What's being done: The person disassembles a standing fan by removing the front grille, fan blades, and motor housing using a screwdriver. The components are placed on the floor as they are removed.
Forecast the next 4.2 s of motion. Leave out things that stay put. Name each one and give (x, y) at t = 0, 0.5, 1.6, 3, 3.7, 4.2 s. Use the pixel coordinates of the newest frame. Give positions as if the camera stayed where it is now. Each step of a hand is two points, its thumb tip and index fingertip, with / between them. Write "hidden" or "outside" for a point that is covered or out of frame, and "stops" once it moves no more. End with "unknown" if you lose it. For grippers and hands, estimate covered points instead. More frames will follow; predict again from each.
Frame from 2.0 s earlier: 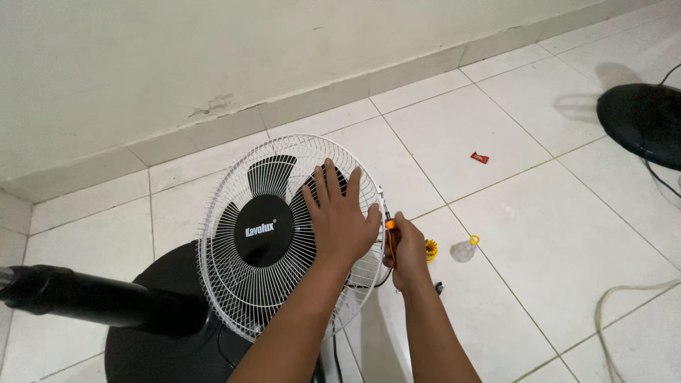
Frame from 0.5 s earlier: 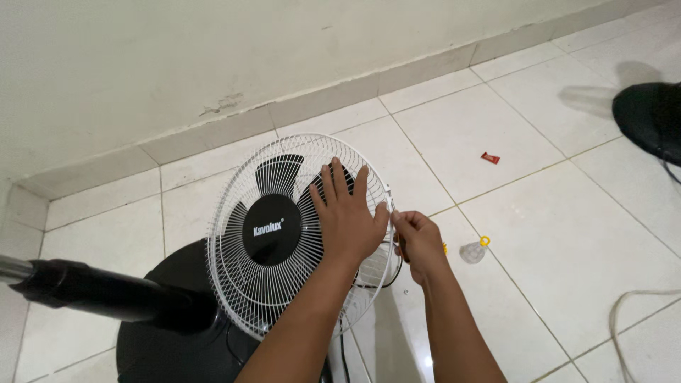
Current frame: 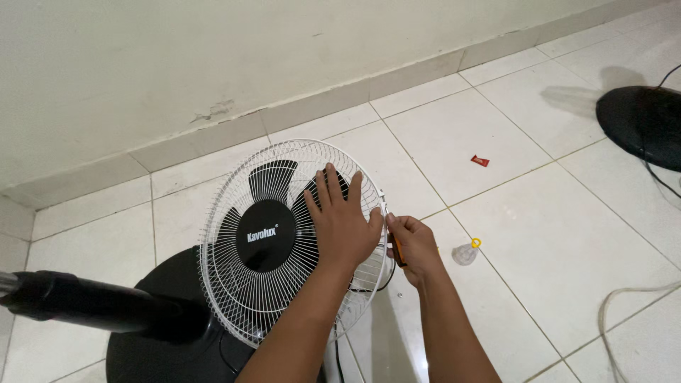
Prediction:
white front grille with black logo disc: (286, 240) (287, 240) (287, 230) (248, 185) (351, 43) (461, 100)
orange and black screwdriver: (397, 247) (396, 243) (405, 214) (386, 213) (471, 142) hidden
black five-blade fan propeller: (289, 231) (289, 231) (289, 231) (289, 231) (289, 231) (283, 202)
white rear wire grille: hidden hidden hidden (284, 248) (236, 281) (287, 215)
left hand: (378, 210)/(355, 173) (378, 212)/(359, 176) (377, 222)/(346, 189) (340, 130)/(259, 114) (443, 98)/(337, 8) (340, 221)/(308, 193)
right hand: (392, 215)/(389, 228) (393, 214)/(391, 226) (388, 200)/(386, 203) (364, 212)/(369, 197) (413, 145)/(418, 125) (476, 173)/(485, 173)

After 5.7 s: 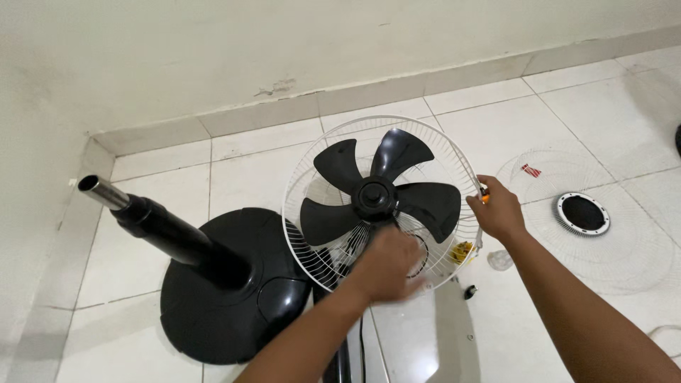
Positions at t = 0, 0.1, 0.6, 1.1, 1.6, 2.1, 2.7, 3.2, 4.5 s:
orange and black screwdriver: (484, 196) (480, 200) (410, 190) (405, 196) (399, 201) (400, 203) (404, 205) stops
black five-blade fan propeller: (375, 198) (377, 200) (387, 203) (383, 210) (382, 214) stops
white rear wire grille: (381, 207) (377, 211) (388, 224) stops
round black blade cap: (372, 195) (376, 197) (386, 203) (383, 208) (382, 213) (380, 214) (380, 217) hidden (383, 216)
left hand: (422, 272)/(417, 252) (393, 221)/(388, 195) (385, 211)/(380, 198) (395, 216)/(377, 208) (393, 221)/(378, 213) (394, 225)/(371, 217) (394, 229)/(374, 217) (387, 237)/(379, 216) (391, 233)/(378, 219)
right hand: (466, 197)/(478, 178) (465, 202)/(475, 180) (402, 195)/(404, 180) (392, 203)/(403, 193) (391, 208)/(398, 197) (389, 211)/(399, 200) (390, 215)/(401, 204) stops

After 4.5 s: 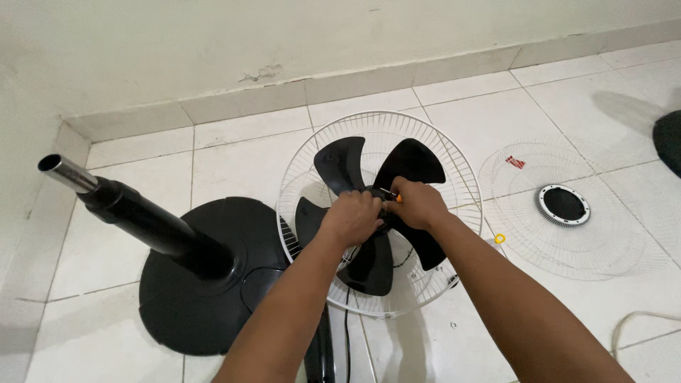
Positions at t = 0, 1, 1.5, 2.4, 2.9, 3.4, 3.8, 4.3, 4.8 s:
orange and black screwdriver: (398, 197) (401, 197) (402, 201) (400, 201) (395, 205) (391, 203) (383, 210) (516, 266) (464, 339)
black five-blade fan propeller: (375, 209) (374, 206) (375, 211) (374, 209) (372, 213) (372, 208) (373, 215) (392, 220) (392, 224)
round black blade cap: (375, 205) (375, 205) (377, 211) (375, 211) (369, 215) (369, 212) (374, 222) stops
left hand: (382, 223)/(369, 209) (385, 207)/(364, 217) (385, 220)/(368, 212) (383, 208)/(364, 213) (380, 205)/(362, 217) (381, 213)/(360, 210) (356, 199)/(325, 200) (367, 230)/(342, 226) (374, 240)/(358, 250)
right hand: (383, 207)/(397, 194) (384, 200)/(398, 193) (382, 204)/(396, 194) (382, 201)/(396, 195) (381, 199)/(395, 195) (382, 198)/(396, 192) (387, 211)/(397, 205) (529, 275)/(532, 277) (464, 273)/(475, 265)

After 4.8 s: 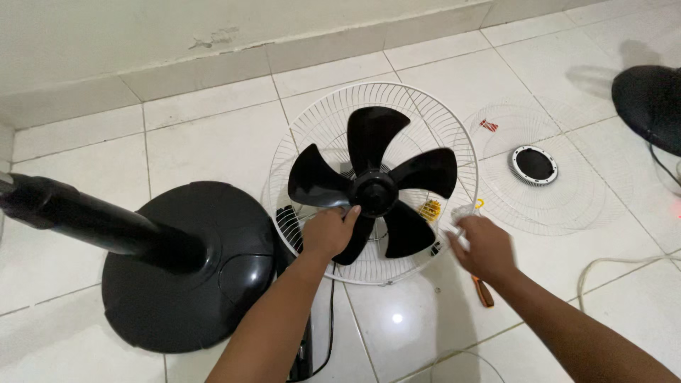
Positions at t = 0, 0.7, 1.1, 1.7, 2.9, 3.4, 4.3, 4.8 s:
black five-blade fan propeller: (375, 193) (386, 187) (383, 185) (380, 183) (380, 186) (378, 188) (393, 197) (540, 139)
white rear wire grille: (373, 184) (373, 184) (373, 184) (373, 184) (373, 184) (373, 184) (373, 184) (393, 175)
round black blade cap: (375, 194) (383, 185) (385, 184) (386, 183) (384, 189) (381, 191) (392, 226) (397, 242)
left hand: (357, 209)/(342, 221) (366, 217)/(362, 211) (364, 216)/(358, 212) (363, 218)/(356, 214) (360, 220)/(352, 213) (360, 220)/(352, 212) (366, 224)/(363, 214) (396, 160)/(392, 159)
right hand: (446, 235)/(456, 227) (385, 188)/(402, 201) (382, 185)/(403, 191) (384, 177)/(397, 196) (372, 200)/(401, 199) (373, 211)/(392, 197) (405, 196)/(416, 200) (560, 127)/(569, 146)

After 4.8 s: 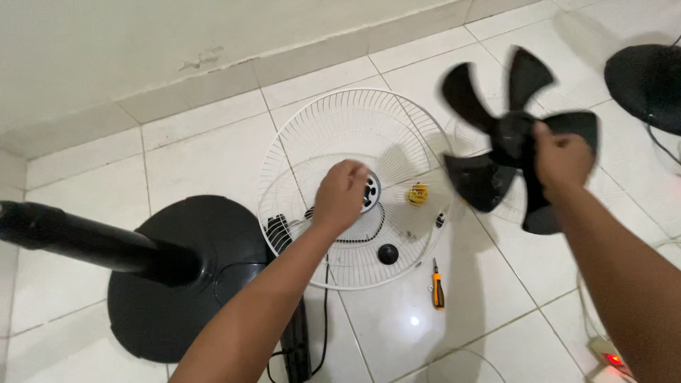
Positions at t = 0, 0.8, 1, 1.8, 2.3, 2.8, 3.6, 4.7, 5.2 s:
black five-blade fan propeller: (517, 138) (526, 168) (518, 157) (508, 161) stops
black grille lock nut: hidden (360, 189) (360, 189) (353, 191) (350, 184) (347, 186) stops
left hand: (364, 173)/(362, 171) (358, 213)/(347, 183) (357, 215)/(345, 183) (328, 221)/(339, 195) (329, 230)/(336, 198) (328, 234)/(331, 200) (326, 237)/(331, 195) (329, 242)/(330, 199) (330, 241)/(330, 200)
right hand: (538, 125)/(550, 143) (527, 173)/(537, 183) (522, 150)/(532, 152) (349, 204)/(361, 183) (341, 196)/(361, 173) (357, 202)/(349, 193) (341, 211)/(342, 206) (348, 207)/(348, 192) (345, 206)/(345, 201)

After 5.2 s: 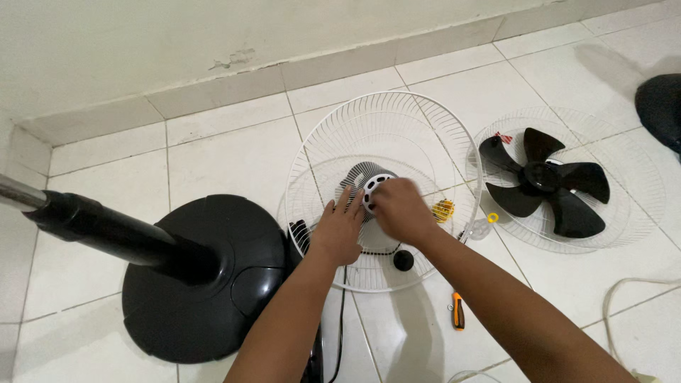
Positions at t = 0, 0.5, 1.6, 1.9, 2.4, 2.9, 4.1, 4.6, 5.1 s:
white rear wire grille: (384, 191) (381, 192) (391, 202) (396, 208) (398, 209) (381, 221) (568, 127) (573, 145) (566, 155)
black grille lock nut: (379, 196) (380, 193) (392, 204) (392, 209) (418, 223) (500, 250) (591, 229) (560, 223) (619, 238)
black fan motor housing: (364, 182) (364, 182) (364, 182) (364, 182) (364, 182) (364, 182) (379, 190) (381, 190) (385, 189)
left hand: (358, 246)/(360, 204) (357, 236)/(362, 199) (306, 188)/(306, 197) (311, 193)/(310, 206) (314, 197)/(311, 205) (288, 192)/(292, 205) (400, 244)/(402, 221) (399, 244)/(396, 228) (394, 235)/(397, 206)
right hand: (376, 212)/(377, 206) (374, 207)/(394, 188) (382, 211)/(401, 195) (380, 216)/(390, 194) (409, 231)/(414, 207) (497, 223)/(488, 231) (610, 207)/(593, 204) (581, 205)/(570, 207) (593, 193)/(589, 227)

